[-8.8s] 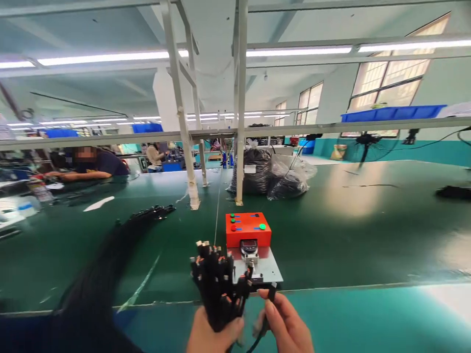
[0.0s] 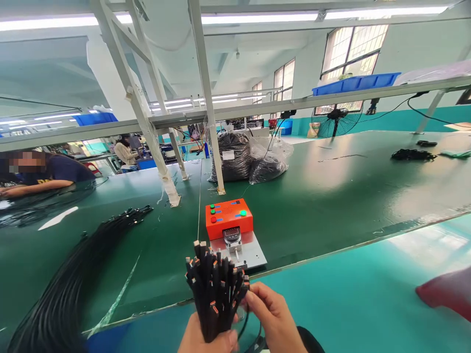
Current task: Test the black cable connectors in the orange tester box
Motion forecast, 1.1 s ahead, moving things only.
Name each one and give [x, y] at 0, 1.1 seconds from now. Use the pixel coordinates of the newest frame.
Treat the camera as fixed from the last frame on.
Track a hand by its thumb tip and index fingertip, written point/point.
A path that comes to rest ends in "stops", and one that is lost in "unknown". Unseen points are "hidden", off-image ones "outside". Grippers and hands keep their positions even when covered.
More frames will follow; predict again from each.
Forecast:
single black cable: [246, 316] [234, 324]
right hand: [247, 293]/[244, 311] [234, 305]/[232, 308]

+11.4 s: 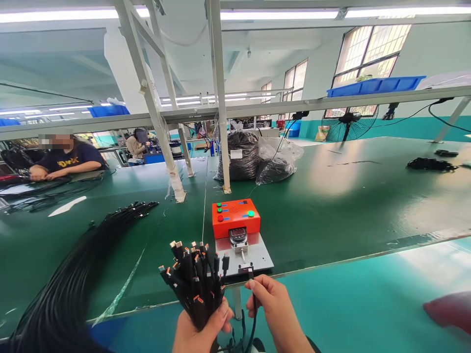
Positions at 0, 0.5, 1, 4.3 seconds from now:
single black cable: [255, 309] [251, 307] [259, 322] hidden
right hand: [249, 277]/[248, 291] [247, 271]/[244, 280] [258, 302]/[256, 280] [254, 330]/[243, 304]

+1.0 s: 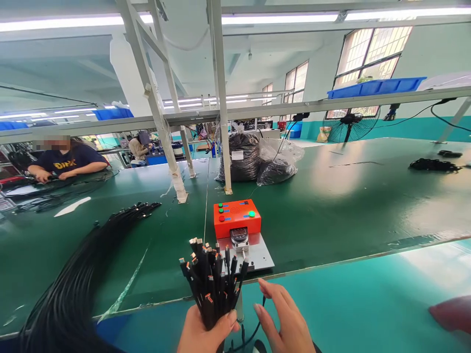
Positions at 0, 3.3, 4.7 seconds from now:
bundle of black cables: [213, 289] [211, 281] [212, 275]
left hand: [238, 307]/[234, 312] [231, 303]/[232, 305] [234, 294]/[231, 304]
right hand: [258, 301]/[256, 279] [255, 329]/[244, 303] [248, 285]/[239, 293]

